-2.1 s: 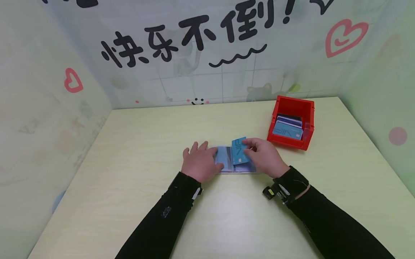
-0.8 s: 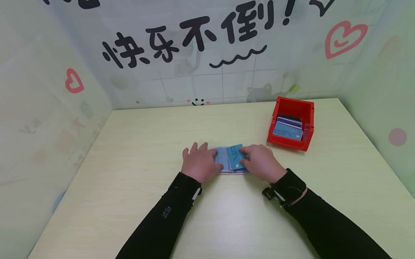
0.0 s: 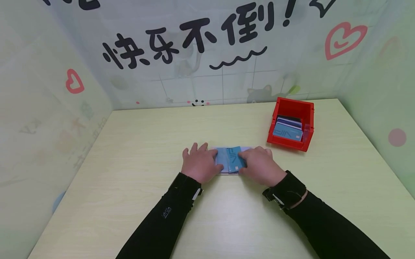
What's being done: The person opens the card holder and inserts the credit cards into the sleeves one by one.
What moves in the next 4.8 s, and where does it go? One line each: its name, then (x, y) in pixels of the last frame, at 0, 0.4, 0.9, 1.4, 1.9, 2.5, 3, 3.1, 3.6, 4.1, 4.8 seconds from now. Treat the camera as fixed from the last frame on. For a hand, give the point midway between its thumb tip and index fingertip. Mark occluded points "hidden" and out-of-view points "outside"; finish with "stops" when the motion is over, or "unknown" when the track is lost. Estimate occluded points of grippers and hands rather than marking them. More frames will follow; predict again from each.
teal credit card: (235, 159) (235, 160) (233, 159) (232, 159) (230, 159) (229, 158) (227, 158) stops
right hand: (234, 162) (233, 163) (232, 165) (231, 164) (229, 166) (231, 165) (231, 166) (230, 166) (227, 163) (227, 166) (226, 167)

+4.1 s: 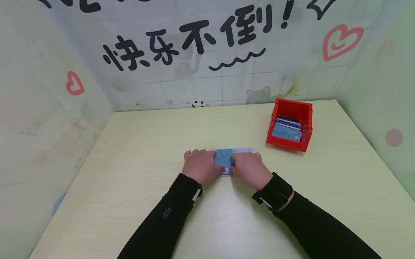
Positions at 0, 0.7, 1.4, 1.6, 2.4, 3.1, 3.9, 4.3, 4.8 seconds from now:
left hand: (216, 161) (212, 157) (213, 155) (213, 153) (217, 152) (217, 152) (218, 153) (220, 156) unknown
right hand: (227, 166) (226, 168) (224, 166) (224, 164) (221, 169) (224, 168) (243, 154) (245, 152) (281, 131)

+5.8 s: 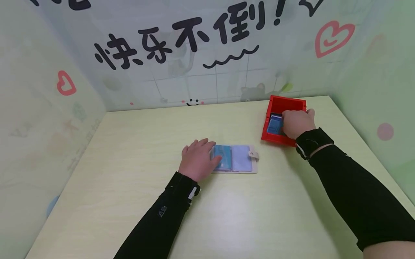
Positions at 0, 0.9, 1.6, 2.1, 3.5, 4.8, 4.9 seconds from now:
teal credit card: (276, 127) (248, 138) (231, 151) (225, 154) (227, 156) (236, 157) (239, 158)
left hand: (215, 149) (220, 144) (222, 145) (217, 147) (219, 149) (227, 155) (229, 154)
right hand: (279, 128) (250, 132) (241, 143) (242, 149) (241, 157) stops

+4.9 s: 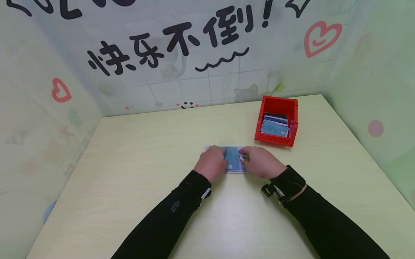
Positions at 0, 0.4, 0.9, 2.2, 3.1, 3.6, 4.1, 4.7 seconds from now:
teal credit card: (232, 159) (231, 160) (232, 160) (234, 159) (226, 156) (214, 157) stops
left hand: (223, 156) (225, 157) (226, 155) (223, 153) (204, 149) (204, 149) (207, 153) (207, 152)
right hand: (235, 157) (235, 158) (235, 158) (234, 154) (222, 146) (216, 155) (223, 152) (270, 129)

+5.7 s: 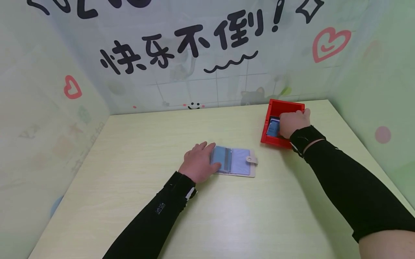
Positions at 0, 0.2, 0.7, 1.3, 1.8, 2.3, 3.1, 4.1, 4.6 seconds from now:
teal credit card: (274, 130) (275, 129) (283, 117) (245, 153) (240, 157) (238, 157) (232, 155) (225, 157) (222, 157)
right hand: (277, 129) (278, 126) (281, 119) (244, 145) (239, 150) (238, 150) (232, 150) (227, 155) (225, 157)

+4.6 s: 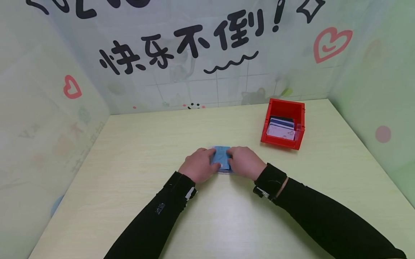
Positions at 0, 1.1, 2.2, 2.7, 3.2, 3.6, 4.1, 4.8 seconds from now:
pale pink card holder with clear sleeves: (228, 161) (231, 160) (233, 162) (233, 160) (234, 162) stops
left hand: (214, 156) (212, 155) (217, 155) (220, 151) (224, 151) (232, 155) (230, 156) (228, 158)
right hand: (224, 158) (244, 156) (244, 161) (238, 159) (240, 157) (242, 156) (242, 155) (237, 158)

